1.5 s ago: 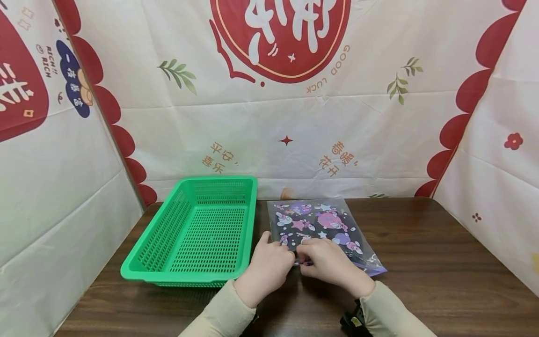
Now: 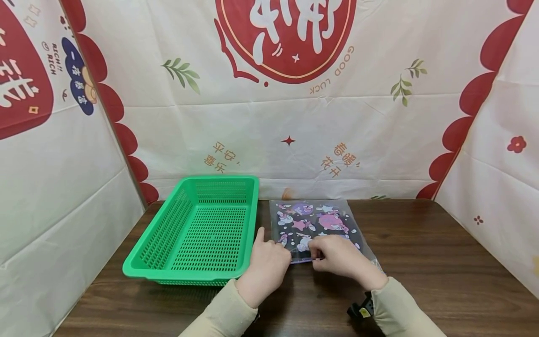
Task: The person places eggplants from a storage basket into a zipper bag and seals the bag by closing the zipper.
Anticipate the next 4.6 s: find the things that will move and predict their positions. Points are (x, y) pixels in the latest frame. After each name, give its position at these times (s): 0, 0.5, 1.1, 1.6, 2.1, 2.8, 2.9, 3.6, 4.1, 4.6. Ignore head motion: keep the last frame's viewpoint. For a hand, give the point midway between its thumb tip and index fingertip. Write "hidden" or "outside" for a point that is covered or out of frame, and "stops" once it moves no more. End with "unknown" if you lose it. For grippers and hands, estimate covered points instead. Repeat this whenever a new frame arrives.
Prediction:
left hand: (287, 263) (286, 264) (285, 265) (285, 267) (289, 264) (292, 270) (291, 271) (290, 275) stops
right hand: (324, 261) (329, 260) (338, 258) (340, 258) (339, 259) (343, 265) (344, 265) (364, 270) (385, 275) (388, 277)

